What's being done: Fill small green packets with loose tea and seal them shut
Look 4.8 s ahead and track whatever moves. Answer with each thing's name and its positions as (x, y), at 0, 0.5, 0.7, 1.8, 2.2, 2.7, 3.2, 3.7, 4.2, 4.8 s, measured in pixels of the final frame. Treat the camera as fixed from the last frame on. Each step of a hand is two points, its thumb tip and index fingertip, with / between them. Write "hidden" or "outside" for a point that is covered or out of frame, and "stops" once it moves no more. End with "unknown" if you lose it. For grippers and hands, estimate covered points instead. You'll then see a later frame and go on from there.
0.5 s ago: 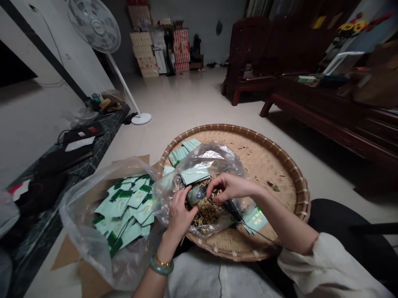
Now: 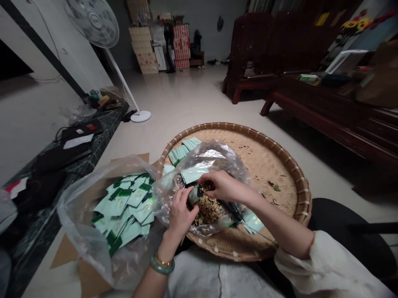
small green tea packet: (194, 195) (194, 195) (194, 196) (192, 197) (190, 199) (191, 212) (200, 210) (196, 205) (193, 202) (195, 205)
left hand: (193, 203)/(194, 187) (193, 203)/(192, 186) (193, 202)/(192, 186) (192, 203)/(191, 186) (194, 204)/(190, 187) (188, 213)/(195, 210) (202, 209)/(204, 203) (195, 197)/(197, 201) (199, 202)/(199, 200) (202, 205)/(200, 201)
right hand: (208, 193)/(198, 187) (209, 194)/(198, 195) (209, 193)/(197, 192) (201, 193)/(192, 190) (198, 207)/(200, 208) (203, 220)/(206, 225) (200, 198)/(210, 205) (199, 193)/(201, 193) (198, 190)/(200, 186) (199, 193)/(203, 196)

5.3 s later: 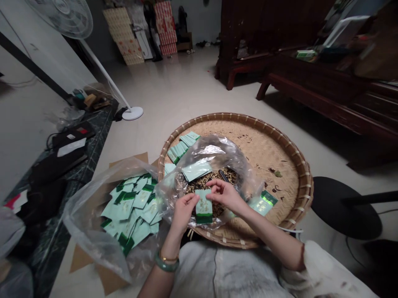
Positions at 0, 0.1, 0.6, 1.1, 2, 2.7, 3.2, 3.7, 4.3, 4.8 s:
small green tea packet: (203, 206) (203, 209) (206, 207) (206, 202) (208, 204) (206, 202) (207, 202) (201, 198) (207, 201) hidden
black handheld heat sealer: (223, 177) (223, 177) (223, 177) (223, 182) (218, 186) (216, 185) (217, 186) (225, 181) stops
left hand: (202, 197)/(203, 198) (201, 196)/(202, 199) (211, 202)/(211, 199) (213, 200)/(210, 198) (207, 195)/(210, 201) (203, 194)/(206, 202) (204, 195)/(206, 203) (197, 193)/(201, 198) (198, 197)/(200, 203) (166, 198)/(169, 185)
right hand: (205, 196)/(208, 190) (205, 197)/(209, 194) (208, 191)/(210, 194) (227, 190)/(224, 174) (223, 191)/(216, 186) (220, 192)/(214, 186) (221, 193)/(215, 188) (231, 185)/(226, 174) (206, 174)/(208, 184) (193, 176)/(194, 180)

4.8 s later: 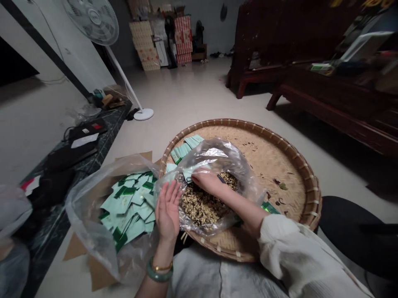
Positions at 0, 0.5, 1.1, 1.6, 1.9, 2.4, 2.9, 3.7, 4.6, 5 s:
small green tea packet: (195, 173) (203, 197) (202, 204) (203, 193) (206, 198) (202, 195) (193, 192) (186, 191) (195, 196) (194, 199)
left hand: (163, 195)/(168, 183) (199, 198)/(198, 200) (200, 202)/(199, 202) (195, 197)/(195, 193) (192, 195)/(194, 191) (201, 200)/(203, 185) (193, 198)/(190, 186) (188, 200)/(182, 186) (193, 201)/(192, 185) (196, 203)/(196, 189)
right hand: (193, 177)/(193, 181) (211, 188)/(205, 179) (210, 193)/(208, 191) (211, 193)/(213, 198) (206, 196)/(204, 202) (202, 189)/(204, 201) (216, 206)/(209, 197) (202, 205)/(193, 194) (212, 197)/(209, 190) (207, 202)/(198, 197)

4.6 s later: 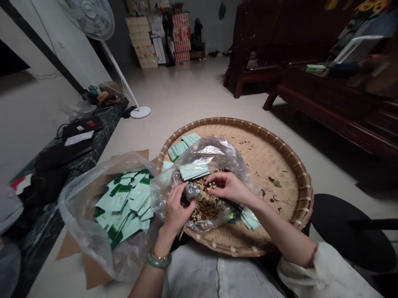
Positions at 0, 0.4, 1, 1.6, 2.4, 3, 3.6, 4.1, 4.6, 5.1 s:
small green tea packet: (191, 193) (190, 196) (189, 197) (189, 191) (191, 190) (187, 197) (187, 197) (188, 193) (190, 190) (204, 192)
left hand: (189, 198)/(189, 183) (192, 200)/(192, 186) (191, 200)/(191, 187) (187, 199)/(201, 192) (188, 195)/(194, 193) (181, 195)/(187, 192) (183, 192)/(188, 189) (185, 192)/(190, 186) (191, 201)/(187, 181) (202, 203)/(201, 198)
right hand: (208, 194)/(204, 187) (203, 199)/(194, 194) (205, 197)/(195, 197) (201, 193)/(198, 187) (200, 185)/(190, 182) (208, 198)/(200, 195) (204, 196)/(199, 194) (196, 191)/(190, 188) (202, 190)/(202, 192) (212, 191)/(218, 195)

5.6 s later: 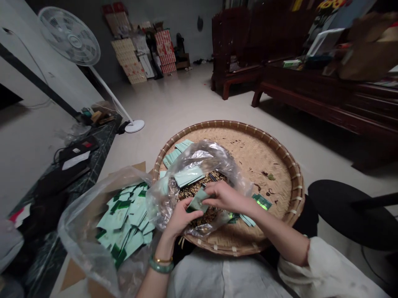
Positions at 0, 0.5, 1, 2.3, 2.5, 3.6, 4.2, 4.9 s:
small green tea packet: (198, 201) (193, 207) (197, 201) (186, 198) (187, 199) (197, 206) (196, 205) (193, 204)
left hand: (205, 213)/(203, 203) (201, 212)/(198, 205) (195, 208)/(197, 198) (189, 203)/(187, 196) (189, 202)/(188, 195) (198, 201)/(198, 196) (202, 201)/(201, 200) (200, 209)/(197, 198)
right hand: (202, 205)/(201, 206) (199, 211)/(205, 213) (204, 201)/(206, 202) (202, 183)/(198, 181) (197, 191)/(192, 182) (197, 193)/(204, 197) (198, 191)/(199, 190) (206, 203)/(204, 206)

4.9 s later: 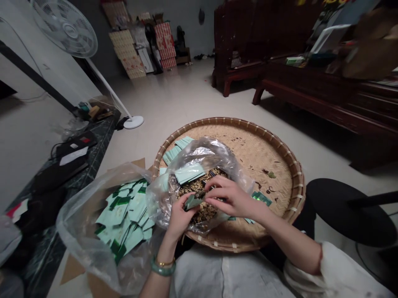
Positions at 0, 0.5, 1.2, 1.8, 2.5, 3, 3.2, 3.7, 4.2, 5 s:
small green tea packet: (193, 201) (199, 208) (192, 204) (189, 205) (194, 202) (189, 198) (193, 205) (194, 206) (194, 208) (197, 215)
black handheld heat sealer: (214, 178) (214, 178) (214, 178) (214, 178) (214, 178) hidden hidden hidden (213, 182) (205, 194)
left hand: (201, 206)/(198, 195) (196, 211)/(199, 195) (195, 206)/(195, 191) (193, 207)/(192, 191) (195, 207)/(195, 191) (197, 204)/(193, 194) (193, 196)/(197, 197) (197, 196)/(199, 196) (201, 202)/(200, 196) (208, 209)/(204, 204)
right hand: (208, 200)/(205, 203) (211, 209)/(207, 208) (212, 195)/(211, 197) (195, 208)/(198, 206) (209, 198)/(206, 200) (198, 196)/(193, 178) (193, 194)/(196, 195) (201, 189)/(204, 189) (219, 192)/(217, 175) (209, 203)/(203, 197)

